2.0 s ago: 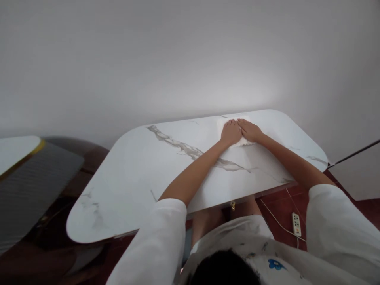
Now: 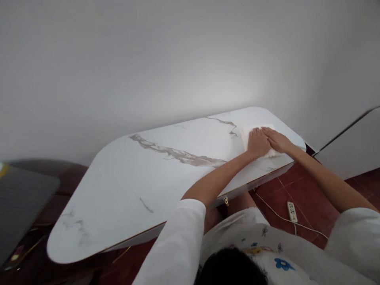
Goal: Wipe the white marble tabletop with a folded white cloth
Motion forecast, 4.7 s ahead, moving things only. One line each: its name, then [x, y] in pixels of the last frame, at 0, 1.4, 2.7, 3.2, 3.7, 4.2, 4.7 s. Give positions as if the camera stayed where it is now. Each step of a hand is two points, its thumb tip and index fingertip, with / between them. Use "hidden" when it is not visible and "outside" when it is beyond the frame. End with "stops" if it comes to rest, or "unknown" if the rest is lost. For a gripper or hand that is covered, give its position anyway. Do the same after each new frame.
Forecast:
folded white cloth: [261, 141] [250, 125] [254, 125] [251, 113] [275, 124] [284, 150] [195, 195]
left hand: [266, 138]/[261, 129] [256, 122]/[253, 116] [259, 121]/[256, 116] [255, 110]/[252, 107] [282, 121]/[278, 115] [289, 148]/[283, 136] [197, 193]/[196, 173]
right hand: [266, 138]/[258, 129] [256, 121]/[251, 116] [260, 121]/[254, 116] [255, 111]/[250, 107] [282, 121]/[275, 117] [290, 147]/[281, 137] [201, 191]/[195, 173]

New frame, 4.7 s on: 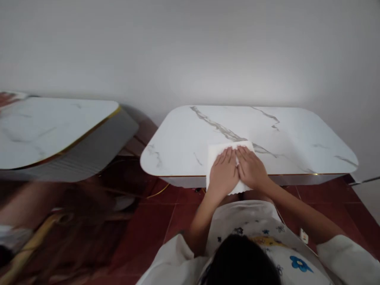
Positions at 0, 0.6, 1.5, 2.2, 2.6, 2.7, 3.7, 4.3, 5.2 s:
folded white cloth: [232, 166] [159, 152] [182, 114] [190, 131] [171, 159] [181, 162] [200, 115] [218, 116] [223, 154]
left hand: [234, 165]/[236, 150] [154, 147]/[161, 137] [177, 108]/[183, 105] [186, 125]/[193, 119] [173, 151]/[179, 142] [182, 153]/[187, 144] [199, 109]/[203, 109] [217, 110]/[220, 108] [223, 147]/[226, 138]
right hand: [238, 164]/[235, 149] [158, 149]/[159, 136] [179, 109]/[182, 104] [187, 129]/[193, 120] [176, 155]/[179, 141] [186, 159]/[188, 144] [200, 111]/[202, 106] [218, 113]/[220, 107] [227, 151]/[225, 139]

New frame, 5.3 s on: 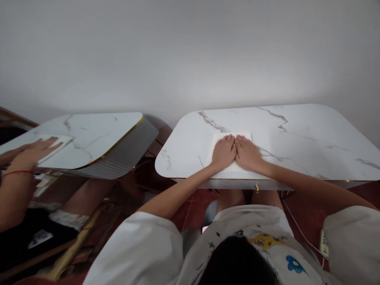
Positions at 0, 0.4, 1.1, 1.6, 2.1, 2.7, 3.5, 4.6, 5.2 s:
folded white cloth: [233, 152] [232, 128] [235, 113] [241, 123] [238, 158] [252, 129] [259, 113] [268, 160] [275, 129]
left hand: [232, 145]/[235, 138] [232, 122]/[235, 122] [237, 107]/[238, 109] [243, 118]/[245, 117] [242, 152]/[241, 143] [252, 125]/[253, 123] [260, 108]/[259, 107] [269, 154]/[270, 143] [276, 122]/[277, 121]
right hand: [235, 150]/[234, 138] [234, 126]/[232, 119] [238, 111]/[236, 106] [244, 121]/[243, 114] [244, 156]/[243, 143] [256, 127]/[255, 121] [262, 109]/[262, 104] [274, 156]/[272, 142] [278, 124]/[277, 117]

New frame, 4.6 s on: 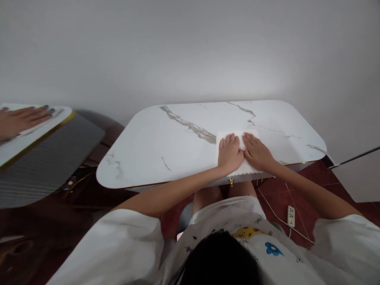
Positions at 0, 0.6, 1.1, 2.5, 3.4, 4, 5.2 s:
folded white cloth: [239, 154] [245, 124] [236, 108] [263, 150] [254, 114] [268, 113] [295, 134]
left hand: [239, 148]/[239, 137] [244, 117]/[246, 117] [237, 103]/[238, 104] [268, 145]/[265, 134] [258, 110]/[257, 108] [273, 109]/[271, 105] [304, 131]/[300, 125]
right hand: [244, 149]/[241, 136] [247, 119]/[246, 112] [238, 104]/[239, 99] [270, 145]/[266, 133] [258, 110]/[256, 105] [272, 110]/[271, 105] [302, 131]/[297, 123]

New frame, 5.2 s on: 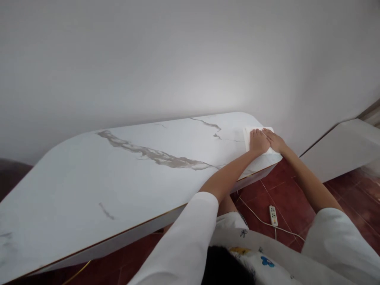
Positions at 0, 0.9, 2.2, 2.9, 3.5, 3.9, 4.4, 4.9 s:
folded white cloth: [260, 141] [238, 120] [80, 147] [20, 243] [80, 179] [85, 150] [128, 134] [124, 158]
left hand: [266, 138]/[262, 132] [241, 116]/[239, 114] [73, 146]/[85, 137] [6, 244]/[22, 215] [75, 176]/[84, 160] [82, 148]/[90, 138] [121, 132]/[127, 124] [115, 157]/[123, 143]
right hand: [265, 137]/[260, 131] [242, 116]/[240, 113] [77, 142]/[85, 134] [20, 235]/[27, 207] [83, 171]/[86, 157] [88, 144]/[90, 136] [125, 131]/[129, 123] [120, 155]/[126, 142]

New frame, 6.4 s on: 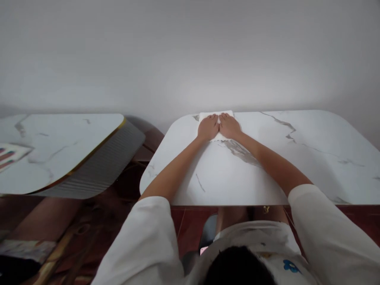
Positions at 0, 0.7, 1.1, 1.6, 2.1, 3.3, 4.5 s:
folded white cloth: [217, 126] [234, 120] [232, 139] [233, 176] [247, 145] [260, 125] [283, 159]
left hand: [217, 123]/[219, 117] [235, 118]/[236, 111] [232, 136]/[234, 126] [235, 174]/[234, 157] [249, 143]/[248, 133] [262, 124]/[262, 115] [289, 156]/[285, 145]
right hand: [221, 123]/[219, 115] [238, 118]/[239, 110] [236, 136]/[237, 125] [241, 174]/[238, 156] [253, 142]/[249, 132] [264, 123]/[263, 115] [290, 156]/[284, 143]

